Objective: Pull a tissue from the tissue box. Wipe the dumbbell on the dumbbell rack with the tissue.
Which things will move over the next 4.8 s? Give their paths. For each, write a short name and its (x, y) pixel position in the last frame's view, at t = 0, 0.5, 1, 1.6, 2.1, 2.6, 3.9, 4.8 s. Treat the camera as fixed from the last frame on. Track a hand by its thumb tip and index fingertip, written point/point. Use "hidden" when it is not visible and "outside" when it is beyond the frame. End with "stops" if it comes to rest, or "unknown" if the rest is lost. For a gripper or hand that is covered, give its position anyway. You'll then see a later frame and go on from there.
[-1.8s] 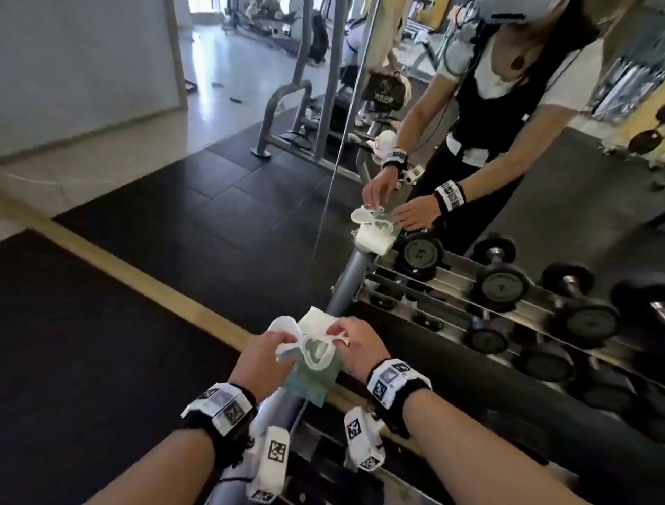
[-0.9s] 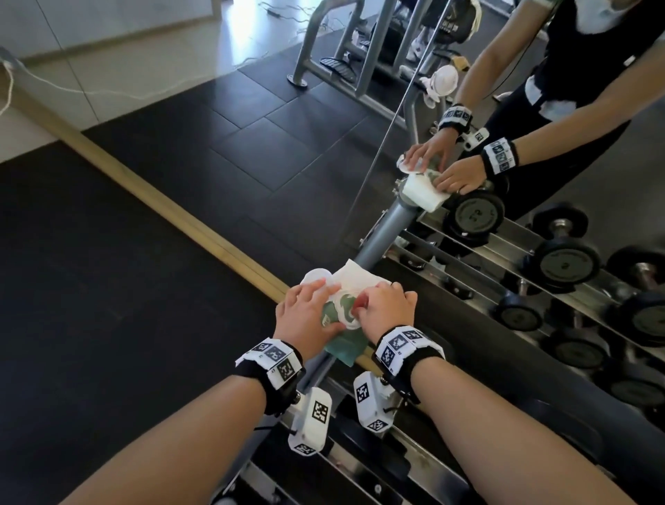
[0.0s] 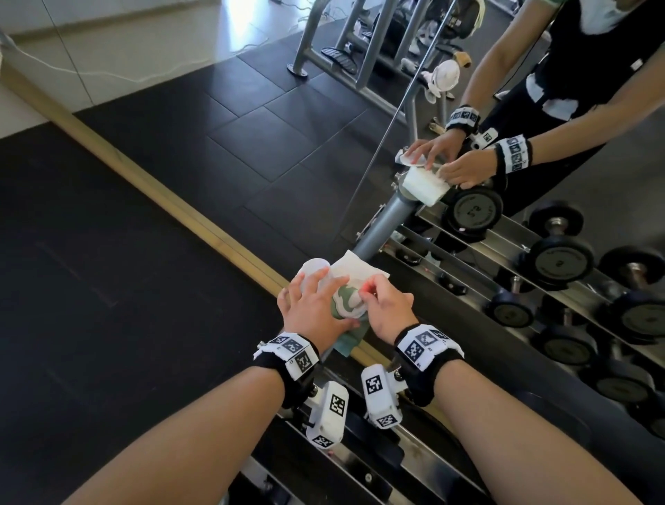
white tissue: (356, 299) (382, 282) (421, 380) (426, 471) (416, 460) (435, 465) (405, 373) (397, 371)
left hand: (359, 319)/(345, 276) (360, 321)/(344, 278) (394, 368)/(388, 334) (445, 436)/(446, 422) (412, 421)/(402, 384) (436, 458)/(439, 449) (380, 427)/(355, 397) (376, 429)/(346, 393)
right hand: (363, 291)/(360, 296) (422, 273)/(421, 276) (465, 376)/(464, 381) (423, 474)/(427, 463) (439, 451)/(433, 434) (443, 475)/(457, 417) (410, 394)/(392, 374) (406, 375)/(393, 373)

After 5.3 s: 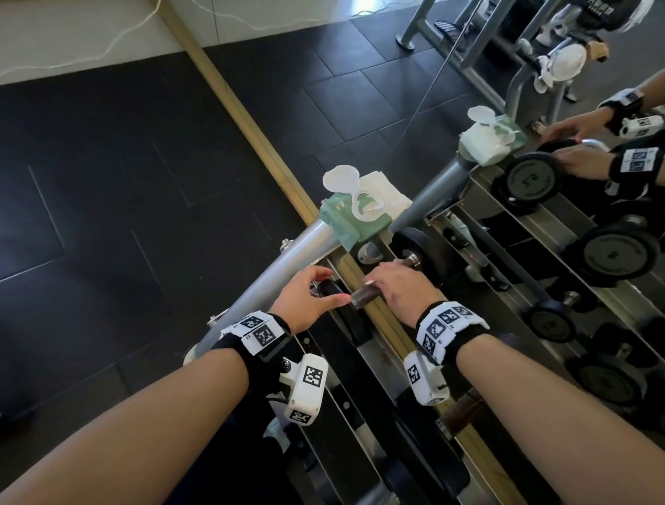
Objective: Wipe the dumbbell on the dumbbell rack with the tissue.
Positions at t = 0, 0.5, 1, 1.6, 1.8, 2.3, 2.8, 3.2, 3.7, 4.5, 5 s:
white tissue: (379, 277) (371, 283) (371, 288) (417, 295) (400, 293) (402, 301) (406, 296) (374, 304) (369, 307) (384, 316) (401, 292)
left hand: (348, 298)/(333, 272) (348, 298)/(331, 271) (346, 297)/(332, 273) (346, 297)/(334, 277) (346, 296)/(335, 275) (346, 295)/(338, 280) stops
right hand: (383, 290)/(366, 286) (374, 310)/(346, 293) (378, 310)/(355, 293) (430, 291)/(424, 283) (411, 288)/(408, 276) (410, 303)/(402, 287) (408, 296)/(399, 282) (374, 319)/(363, 303) (368, 321)/(359, 305) (391, 317)/(382, 305) (410, 286)/(407, 288)

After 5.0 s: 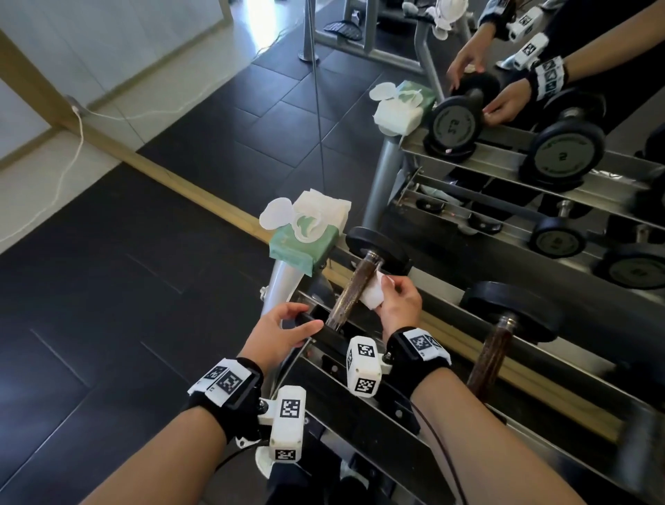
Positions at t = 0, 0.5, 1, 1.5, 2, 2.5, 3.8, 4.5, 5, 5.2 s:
white tissue: (373, 291) (361, 306) (369, 287) (366, 293) (361, 302) (354, 318) (339, 287) (333, 296) (341, 287) (351, 274)
left hand: (319, 323)/(310, 309) (319, 324)/(311, 309) (319, 321)/(311, 309) (319, 322)/(311, 310) (319, 323)/(311, 310) (320, 324)/(310, 311) (315, 322)/(303, 304) (317, 323)/(296, 299) stops
right hand: (379, 280)/(376, 283) (368, 298)/(365, 289) (371, 283)/(370, 268) (371, 290)/(368, 273) (365, 300)/(360, 279) (359, 319)/(353, 303) (349, 283)/(332, 286) (345, 318)/(321, 314) (357, 305)/(343, 292) (362, 294)/(350, 280)

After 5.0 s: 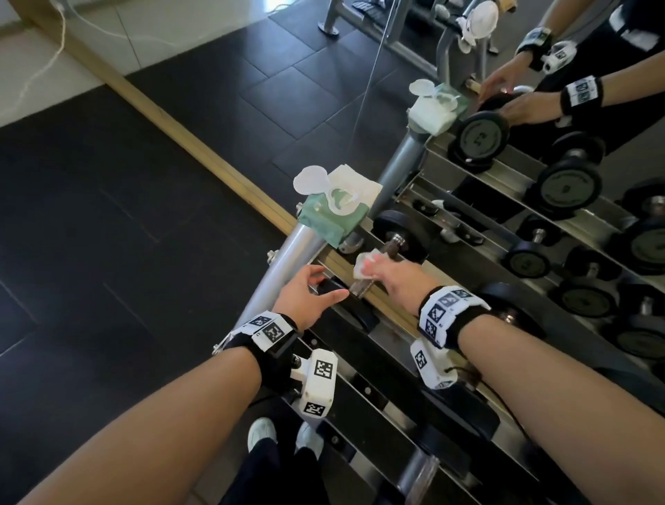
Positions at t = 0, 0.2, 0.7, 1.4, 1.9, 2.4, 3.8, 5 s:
white tissue: (366, 263) (378, 253) (443, 309) (513, 319) (489, 341) (491, 330) hidden (505, 352)
left hand: (346, 291)/(324, 266) (346, 290)/(323, 265) (347, 292)/(324, 261) (487, 399)/(445, 346) (473, 400)/(434, 346) (473, 401)/(433, 350) (473, 402)/(425, 341) (468, 398)/(427, 343)
right hand: (380, 283)/(366, 269) (387, 274)/(375, 259) (449, 293)/(430, 295) (525, 314)/(502, 315) (496, 350)/(478, 339) (508, 357)/(480, 341) (486, 386)/(456, 373) (546, 363)/(481, 373)

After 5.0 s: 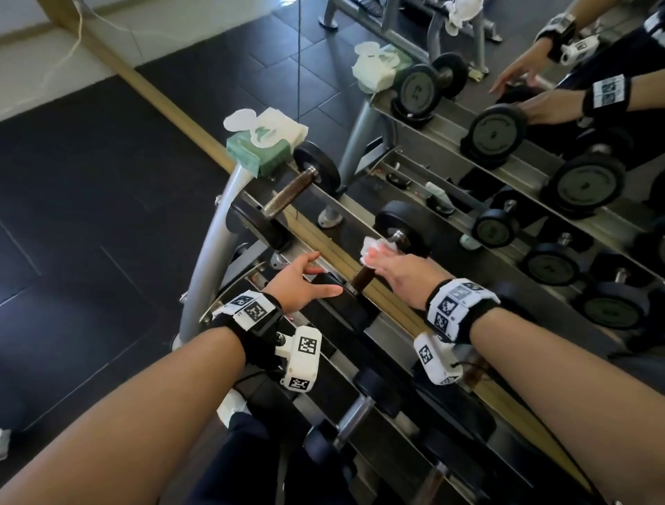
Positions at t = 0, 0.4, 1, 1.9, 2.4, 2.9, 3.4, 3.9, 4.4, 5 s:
white tissue: (375, 251) (384, 243) (407, 276) (382, 266) (398, 261) (381, 296) (390, 269) (386, 269) (380, 278) (376, 284)
left hand: (339, 290)/(318, 252) (339, 288)/(320, 254) (339, 291)/(328, 264) (338, 291)/(329, 266) stops
right hand: (401, 254)/(361, 276) (394, 262)/(378, 243) (418, 274)/(407, 264) (382, 277)/(378, 258) (401, 263)/(399, 244) (391, 295)/(381, 282) (394, 266)/(398, 249) (387, 266)/(389, 252) (384, 279)/(391, 257) (383, 284)/(380, 262)

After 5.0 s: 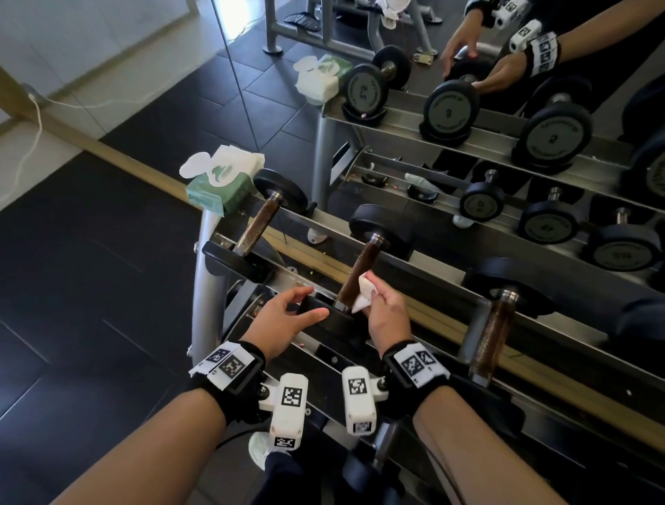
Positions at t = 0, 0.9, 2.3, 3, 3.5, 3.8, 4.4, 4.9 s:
white tissue: (364, 294) (365, 291) (393, 293) (368, 293) (368, 298) (386, 280) (366, 293) (361, 296)
right hand: (371, 291)/(362, 271) (368, 293)/(363, 272) (393, 288)/(389, 284) (370, 288)/(362, 279) (372, 292)/(363, 286) (394, 280)/(386, 272) (369, 291)/(363, 277) (361, 298)/(353, 282)

